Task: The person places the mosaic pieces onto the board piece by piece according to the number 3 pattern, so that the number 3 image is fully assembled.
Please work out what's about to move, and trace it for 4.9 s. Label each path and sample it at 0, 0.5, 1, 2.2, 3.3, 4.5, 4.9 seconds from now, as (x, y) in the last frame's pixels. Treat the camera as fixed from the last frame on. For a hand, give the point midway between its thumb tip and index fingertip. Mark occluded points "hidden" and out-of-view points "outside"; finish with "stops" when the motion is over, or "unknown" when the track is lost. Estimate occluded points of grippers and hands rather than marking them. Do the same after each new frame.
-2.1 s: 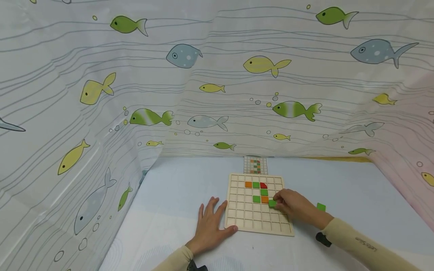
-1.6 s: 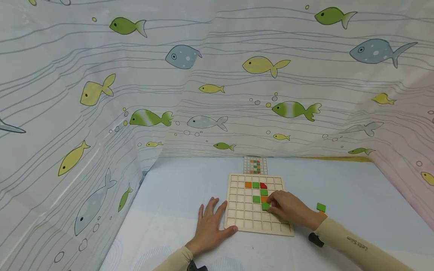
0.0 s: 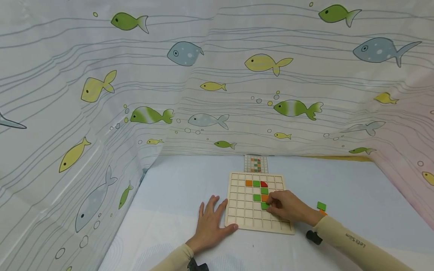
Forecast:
right hand: (264, 210) (265, 210) (265, 209) (299, 205) (304, 217) stops

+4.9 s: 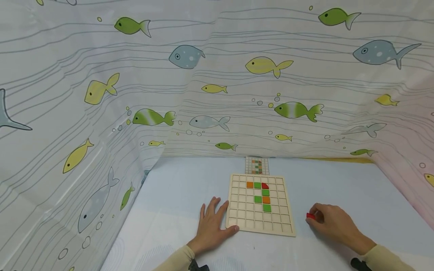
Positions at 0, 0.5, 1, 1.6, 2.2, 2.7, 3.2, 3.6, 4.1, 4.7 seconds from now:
red quarter-circle mosaic tile: (311, 216) (309, 215) (308, 215) (302, 209) (290, 201) (281, 200) (274, 205) (271, 210) (268, 213) (268, 214)
right hand: (306, 221) (308, 221) (307, 220) (301, 214) (289, 206) (279, 205) (272, 209) (269, 214) (266, 217) (267, 218)

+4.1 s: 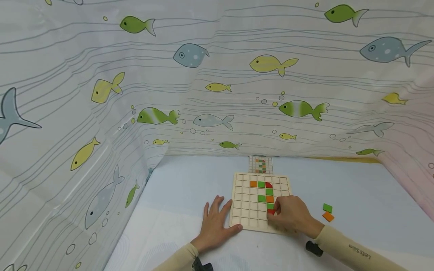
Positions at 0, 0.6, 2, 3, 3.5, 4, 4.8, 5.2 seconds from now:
right hand: (270, 216) (270, 217) (269, 217) (324, 205) (330, 206) (330, 209) stops

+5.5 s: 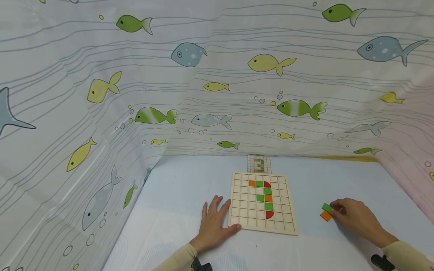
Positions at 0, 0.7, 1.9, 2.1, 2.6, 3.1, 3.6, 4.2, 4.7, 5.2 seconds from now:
green square mosaic tile: (327, 207) (327, 206) (299, 200) (293, 199) (283, 199) (277, 200) (269, 205) (263, 212) stops
right hand: (329, 212) (329, 211) (300, 202) (294, 201) (284, 201) (277, 204) (270, 207) (263, 213) stops

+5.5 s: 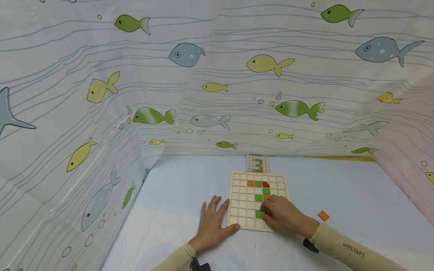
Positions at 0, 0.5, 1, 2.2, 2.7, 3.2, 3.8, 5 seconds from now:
orange square mosaic tile: (323, 215) (323, 215) (323, 215) (323, 215) (323, 216) (323, 217) (323, 216) (290, 209)
right hand: (258, 216) (258, 216) (258, 216) (321, 215) (323, 219) (324, 222) (325, 221) (291, 211)

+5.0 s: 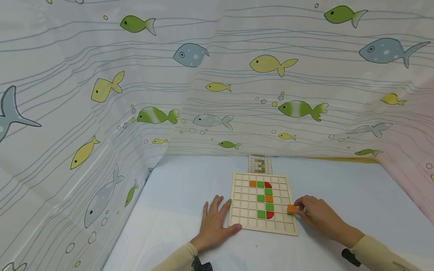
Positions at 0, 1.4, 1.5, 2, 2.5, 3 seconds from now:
orange square mosaic tile: (292, 209) (256, 214) stops
right hand: (293, 212) (257, 216) (256, 216) stops

